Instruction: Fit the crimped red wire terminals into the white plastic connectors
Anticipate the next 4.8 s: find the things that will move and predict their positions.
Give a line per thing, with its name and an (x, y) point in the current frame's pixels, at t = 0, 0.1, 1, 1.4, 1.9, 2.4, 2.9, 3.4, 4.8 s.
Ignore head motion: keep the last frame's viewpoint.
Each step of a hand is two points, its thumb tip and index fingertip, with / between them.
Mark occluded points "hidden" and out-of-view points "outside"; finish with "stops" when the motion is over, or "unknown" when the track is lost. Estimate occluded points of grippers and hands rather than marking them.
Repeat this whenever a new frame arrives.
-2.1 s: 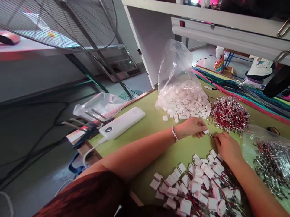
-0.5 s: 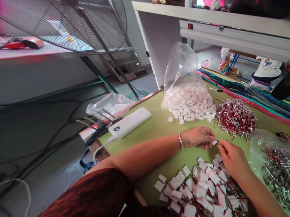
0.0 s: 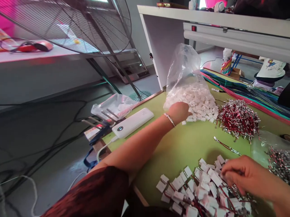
white plastic connector: hidden hidden hidden (210, 137) (217, 141) (217, 142) hidden hidden hidden
crimped red wire: (224, 145) (219, 142) (221, 142) (221, 143) (222, 145) (222, 144) hidden hidden hidden
crimped red wire: hidden hidden hidden hidden hidden hidden (226, 145) (219, 142) (223, 146)
left hand: (194, 114)/(188, 114) (189, 113)/(183, 113) (195, 130)/(192, 129) (215, 133)/(210, 136) (223, 138)/(215, 141) (220, 138)/(214, 143) (205, 123)/(195, 123) (198, 132)/(197, 131) (223, 146)/(220, 146)
right hand: (224, 166)/(226, 177) (224, 149)/(224, 152) (223, 145)/(221, 148) (223, 147)/(223, 154) (222, 148)/(222, 154) (221, 148)/(223, 157) (218, 162)/(224, 173) (224, 144)/(223, 146) (222, 145)/(221, 152)

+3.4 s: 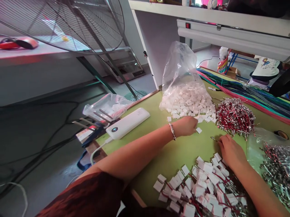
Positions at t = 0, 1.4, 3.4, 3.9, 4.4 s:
clear plastic bag: (184, 78) (184, 78) (184, 78) (186, 77) (208, 86)
heap of empty white connectors: (190, 102) (190, 102) (190, 102) (190, 103) (190, 110)
left hand: (195, 131)/(195, 130) (220, 144)/(217, 144) unknown
right hand: (221, 142)/(220, 144) (219, 143)/(218, 150) unknown

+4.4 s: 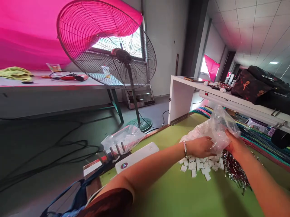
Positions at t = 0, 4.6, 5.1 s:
clear plastic bag: (217, 130) outside outside
heap of empty white connectors: (200, 151) (203, 145) (203, 145)
left hand: (216, 155)/(212, 153) (234, 154)/(242, 145) (222, 138)/(215, 142)

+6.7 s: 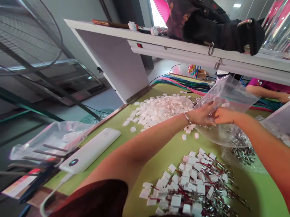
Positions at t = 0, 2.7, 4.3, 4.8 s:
clear plastic bag: (224, 108) (215, 111) (215, 109) (218, 111)
bunch of wired white connectors: (190, 181) (190, 181) (214, 161) (223, 131)
left hand: (214, 125)/(220, 107) (211, 116)/(210, 121) (209, 117)/(211, 120) (211, 118)/(214, 122)
right hand: (215, 120)/(218, 121) (209, 122)/(209, 121) (212, 165)/(213, 153) (225, 120)/(220, 122)

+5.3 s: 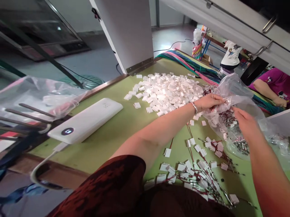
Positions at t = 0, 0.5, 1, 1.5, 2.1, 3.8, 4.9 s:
bunch of wired white connectors: (199, 169) (190, 165) (207, 161) (196, 168) (189, 167) hidden hidden
left hand: (227, 101)/(228, 106) (230, 105)/(229, 109) (228, 108)/(226, 110) (229, 109)/(225, 111) (229, 110)/(224, 113) (225, 114)/(226, 115) (176, 190)/(190, 153)
right hand: (234, 116)/(230, 114) (170, 139)/(182, 132) (209, 156)/(203, 144) (204, 196)/(201, 157) (201, 198)/(191, 164) unknown

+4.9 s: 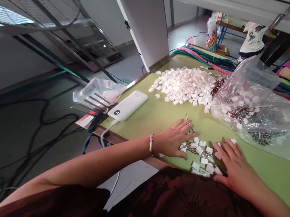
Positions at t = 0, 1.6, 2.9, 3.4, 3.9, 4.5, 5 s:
clear plastic bag: (247, 96) (247, 93) (248, 100) (250, 96) (276, 85) outside (271, 86)
bunch of wired white connectors: (240, 108) (240, 108) (240, 108) (240, 108) (261, 90) (264, 89) (255, 90)
bunch of wired white connectors: (203, 156) (253, 104) hidden hidden hidden hidden hidden
few wired white connectors: hidden (214, 148) (256, 156) (259, 109) hidden hidden hidden
left hand: (188, 162)/(200, 135) (247, 111)/(245, 111) (218, 181)/(219, 179) (246, 104)/(249, 110) (285, 69)/(266, 71) outside/(286, 63) (216, 102)/(216, 104)
right hand: (215, 174)/(213, 145) (248, 102)/(244, 100) (251, 160)/(255, 165) (258, 97)/(255, 100) outside (253, 100)/(249, 90) (262, 100)/(262, 95)

